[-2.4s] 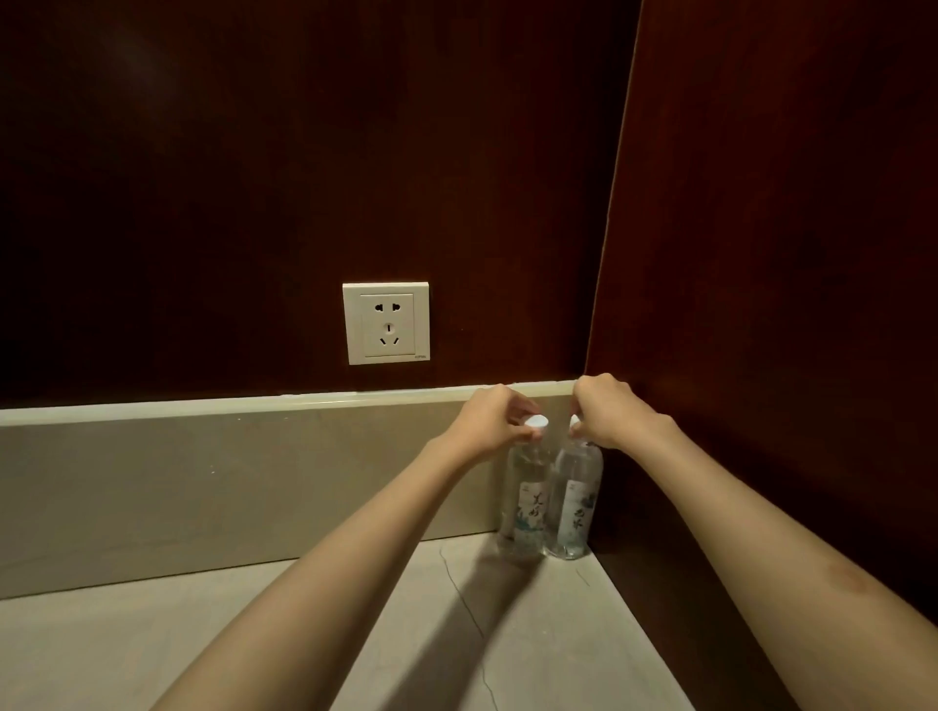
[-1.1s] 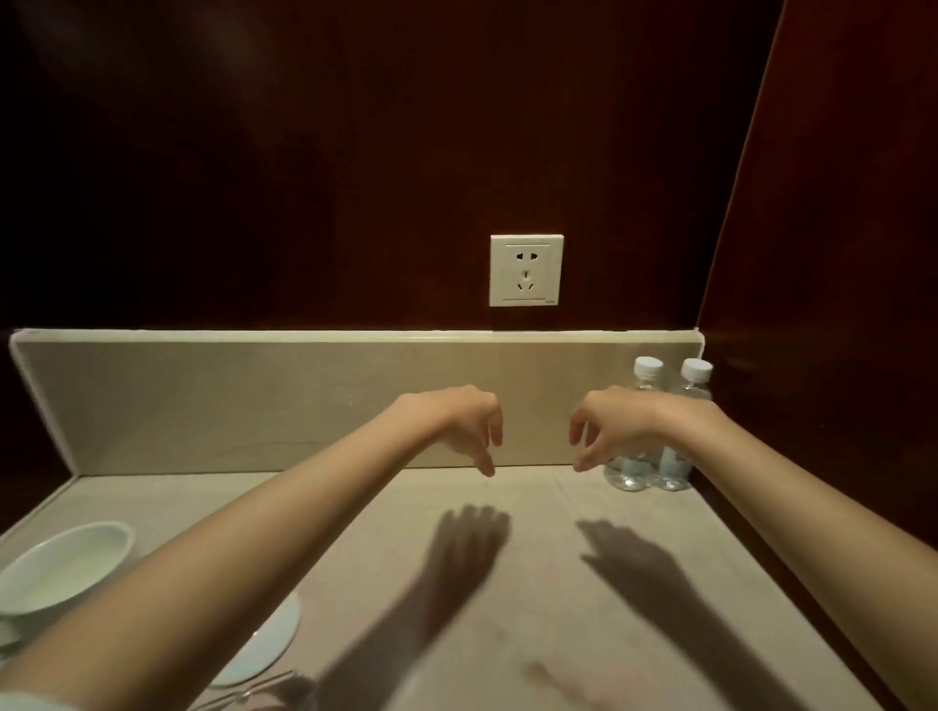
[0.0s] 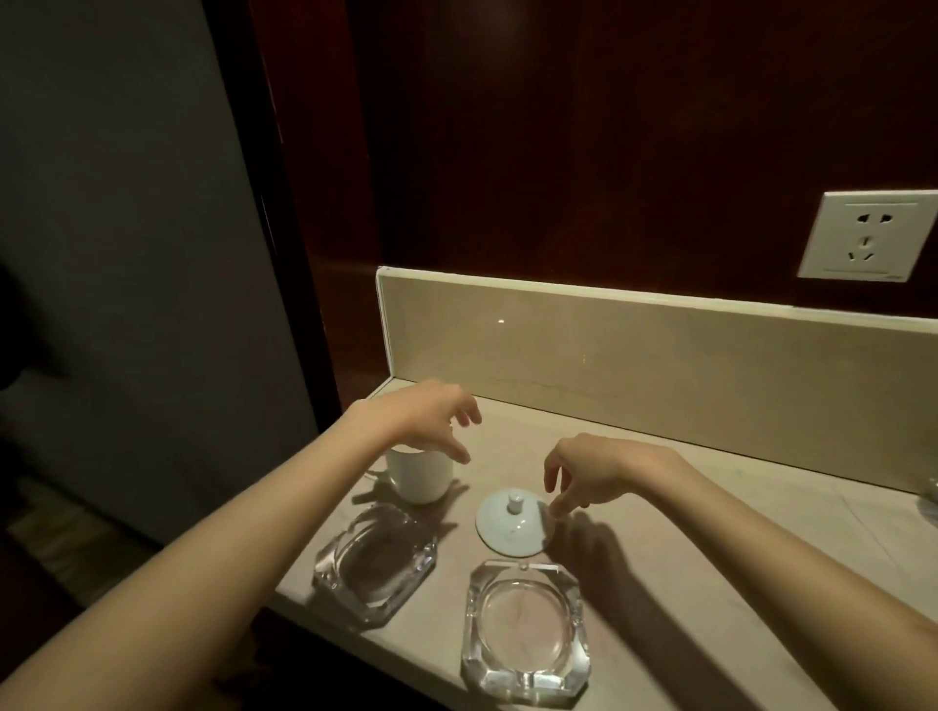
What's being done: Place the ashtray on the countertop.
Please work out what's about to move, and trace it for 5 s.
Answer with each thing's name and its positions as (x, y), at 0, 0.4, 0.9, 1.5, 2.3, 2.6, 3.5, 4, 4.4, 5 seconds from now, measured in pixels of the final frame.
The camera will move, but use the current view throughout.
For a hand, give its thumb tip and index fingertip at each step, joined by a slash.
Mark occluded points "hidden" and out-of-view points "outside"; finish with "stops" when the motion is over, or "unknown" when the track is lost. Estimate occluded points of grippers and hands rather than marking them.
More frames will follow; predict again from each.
white ceramic mug: (421, 474) (421, 474) (416, 453) (490, 453) (522, 466) (521, 469) (711, 510) (855, 513) (881, 492) (895, 486)
white ceramic mug lid: (514, 520) (514, 520) (519, 524) (541, 406) (528, 427) (535, 427) (730, 463) (878, 466) (906, 447) (918, 441)
left hand: (469, 454)/(478, 415) (379, 461)/(386, 424) (376, 464)/(377, 461) (450, 463)/(452, 459) (476, 458)/(485, 453) (483, 458)/(487, 456) (656, 489)/(662, 489) (791, 486)/(793, 485) (826, 470)/(828, 469) (790, 478)/(781, 467)
right hand: (549, 511)/(550, 490) (509, 495)/(514, 471) (511, 510)/(515, 496) (543, 384)/(540, 384) (514, 409)/(529, 387) (540, 479)/(572, 421) (712, 525)/(741, 487) (857, 522)/(876, 477) (886, 501)/(932, 514) (899, 525)/outside

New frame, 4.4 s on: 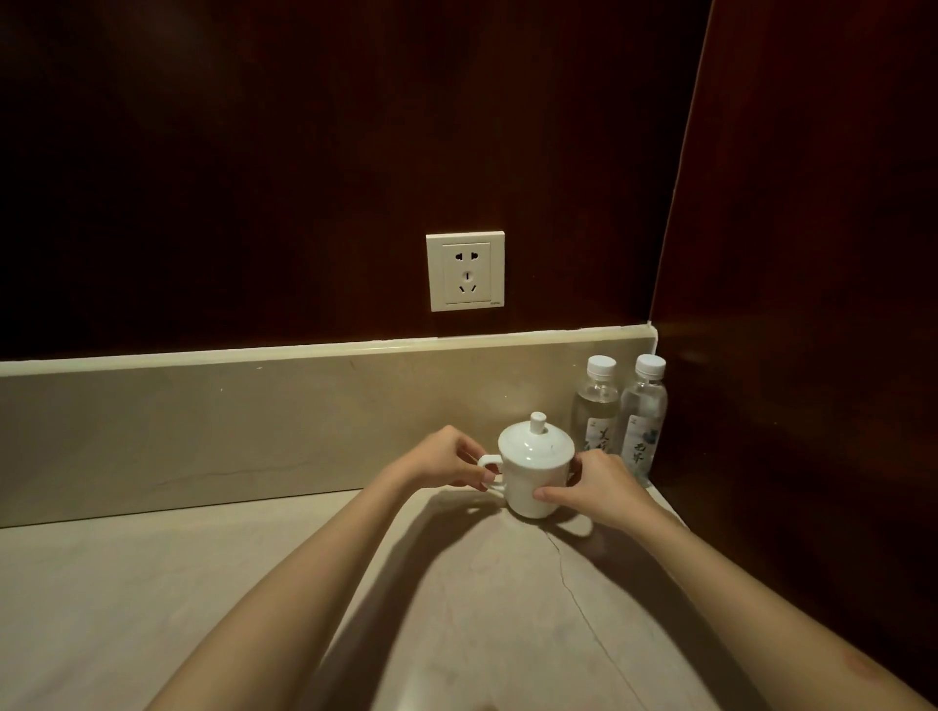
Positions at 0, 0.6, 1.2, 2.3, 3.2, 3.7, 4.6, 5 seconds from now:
left hand: (493, 479)/(492, 480) (473, 495)/(467, 486) (265, 588)/(279, 555) outside outside outside outside outside
right hand: (534, 493)/(564, 489) (544, 510)/(569, 502) (382, 571)/(401, 535) outside outside (139, 699)/outside (6, 634)/(45, 645) (26, 595)/(54, 603)

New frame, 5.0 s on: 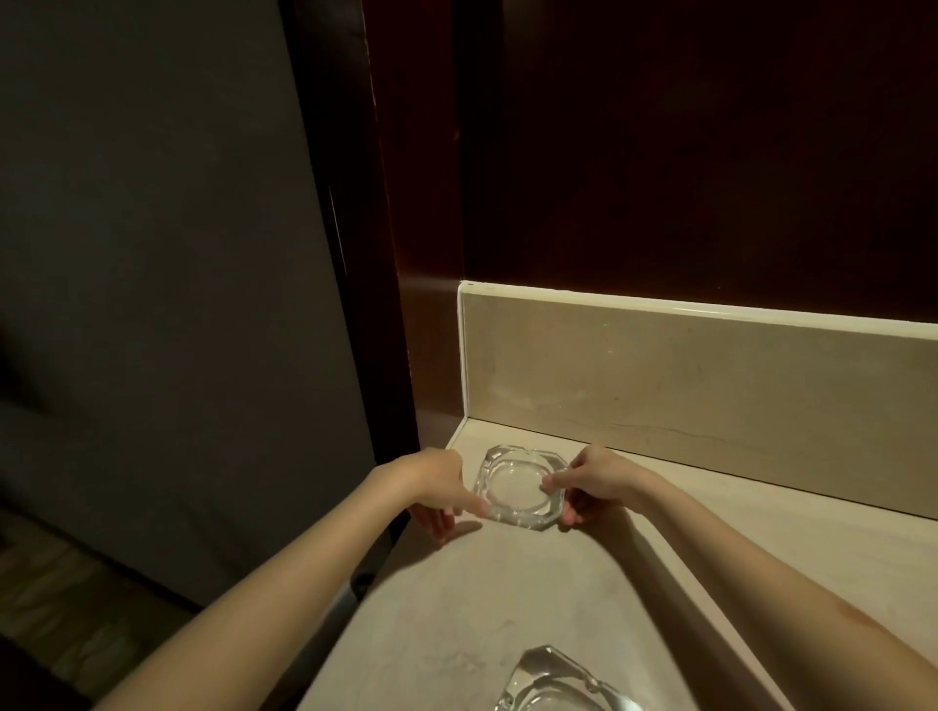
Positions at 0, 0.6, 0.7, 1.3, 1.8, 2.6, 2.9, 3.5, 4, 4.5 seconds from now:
clear glass ashtray: (520, 485) (487, 442) stops
clear glass ashtray: (560, 688) (560, 688) (560, 688) (560, 688) (560, 688) outside (575, 672) (585, 551) (572, 504) (557, 467)
left hand: (487, 507)/(453, 512) (468, 536)/(441, 536) (469, 535)/(443, 537) (493, 537)/(469, 534) (486, 623)/(458, 622) outside (530, 705)/(496, 700) (548, 554)/(521, 550) (549, 495)/(521, 499) (518, 493)/(496, 489)
right hand: (544, 490)/(560, 505) (502, 443)/(522, 459) (502, 442)/(520, 459) (565, 526)/(586, 536) (632, 701)/outside outside outside (633, 567)/(663, 590) (619, 516)/(627, 527) (593, 476)/(604, 486)

